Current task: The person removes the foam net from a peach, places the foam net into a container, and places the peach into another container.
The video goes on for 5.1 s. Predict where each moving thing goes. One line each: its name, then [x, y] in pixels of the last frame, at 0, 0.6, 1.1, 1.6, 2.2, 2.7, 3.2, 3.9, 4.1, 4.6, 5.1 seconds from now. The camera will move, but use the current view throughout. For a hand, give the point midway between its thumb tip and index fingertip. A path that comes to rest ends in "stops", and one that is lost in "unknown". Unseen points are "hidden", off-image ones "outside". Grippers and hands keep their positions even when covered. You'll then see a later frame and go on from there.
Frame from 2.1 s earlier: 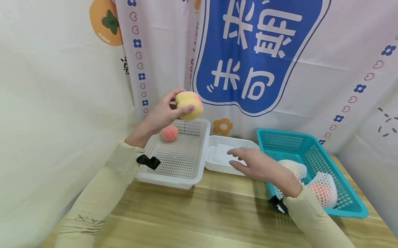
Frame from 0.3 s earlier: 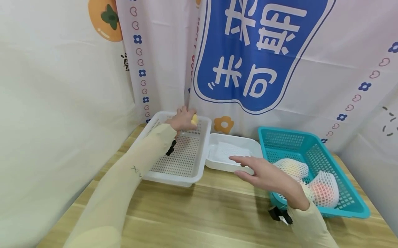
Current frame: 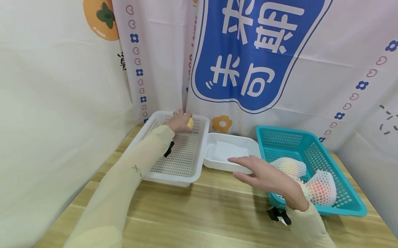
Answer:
yellow peach: [190, 123] [190, 127] [192, 129] [191, 131] [189, 134] stops
left hand: [188, 124] [187, 128] [186, 132] [187, 132] [186, 131] [184, 129] [184, 130] [195, 130] [198, 131] [206, 135] [213, 140]
right hand: [225, 167] [225, 168] [229, 166] [232, 169] [244, 161] [251, 154] [257, 149] [265, 156] [266, 159] [268, 164] [269, 167]

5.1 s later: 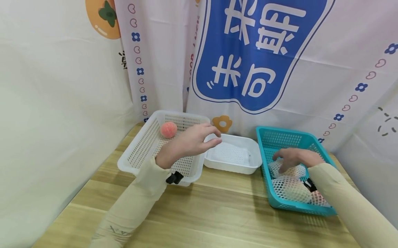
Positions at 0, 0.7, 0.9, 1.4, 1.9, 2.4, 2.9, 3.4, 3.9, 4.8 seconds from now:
yellow peach with pink blush: [290, 170] [290, 170] [290, 170] [290, 170] [288, 169] [287, 164] [280, 154] [276, 148] [258, 142] [248, 135]
white foam net: [289, 171] [289, 171] [289, 171] [289, 171] [287, 170] [286, 165] [281, 155] [278, 148] [259, 143] [247, 137]
left hand: [215, 140] [227, 147] [231, 148] [238, 155] [240, 160] [242, 163] [249, 164] [253, 155] [247, 145] [236, 139]
right hand: [269, 167] [269, 169] [268, 170] [269, 169] [268, 167] [268, 161] [264, 151] [264, 144] [253, 137] [248, 129]

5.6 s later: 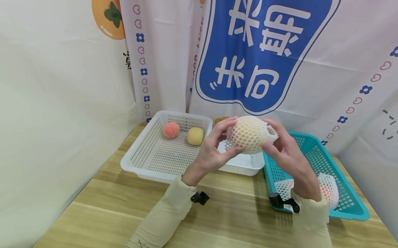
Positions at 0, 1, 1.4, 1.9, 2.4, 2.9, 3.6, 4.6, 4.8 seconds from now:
yellow peach with pink blush: [249, 134] [249, 137] [247, 138] [246, 138] [247, 142] [247, 140] [246, 143] [222, 128] [218, 126]
white foam net: [251, 135] [250, 137] [249, 138] [249, 138] [251, 140] [257, 137] [262, 138] [244, 135] [241, 135]
left hand: [234, 137] [236, 141] [237, 141] [239, 140] [238, 138] [239, 136] [241, 140] [214, 121] [212, 119]
right hand: [254, 130] [253, 132] [256, 136] [259, 134] [266, 133] [270, 130] [277, 128] [252, 140] [249, 138]

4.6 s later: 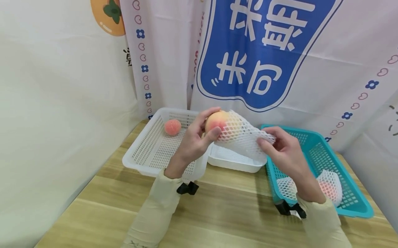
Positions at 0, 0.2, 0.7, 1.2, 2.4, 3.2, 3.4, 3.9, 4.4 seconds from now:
yellow peach with pink blush: [223, 127] [219, 125] [218, 123] [217, 124] [214, 124] [210, 123] [207, 124] [198, 124] [195, 118]
white foam net: [244, 135] [243, 134] [239, 142] [234, 146] [228, 149] [232, 150] stops
left hand: [214, 119] [213, 117] [210, 119] [208, 120] [207, 120] [206, 118] [204, 118] [196, 118] [194, 113]
right hand: [253, 138] [250, 136] [236, 136] [233, 139] [232, 148] [234, 144] [231, 145] [222, 147] [228, 147]

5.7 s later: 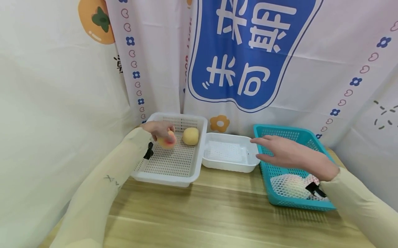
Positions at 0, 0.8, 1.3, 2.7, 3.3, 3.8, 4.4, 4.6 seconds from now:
yellow peach with pink blush: [167, 139] [162, 144] [159, 143] stops
left hand: [169, 137] [164, 141] [161, 137] [169, 131] [175, 131] [186, 142] [197, 152] [200, 154]
right hand: [247, 150] [261, 157] [262, 161] [271, 182] [275, 187] [279, 187] stops

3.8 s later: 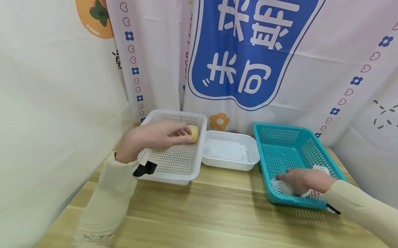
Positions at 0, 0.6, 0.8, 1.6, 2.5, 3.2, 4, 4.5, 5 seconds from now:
pale peach wrapped in foam net: [291, 187] [291, 187] [290, 184] [280, 162] [264, 156] [251, 147] [243, 141] [240, 137] [237, 138]
left hand: [186, 140] [198, 150] [200, 152] [229, 164] [250, 162] [245, 152] [239, 148] [234, 141] [231, 141]
right hand: [279, 185] [280, 184] [278, 183] [267, 158] [256, 156] [246, 150] [245, 144] [243, 142] [242, 141]

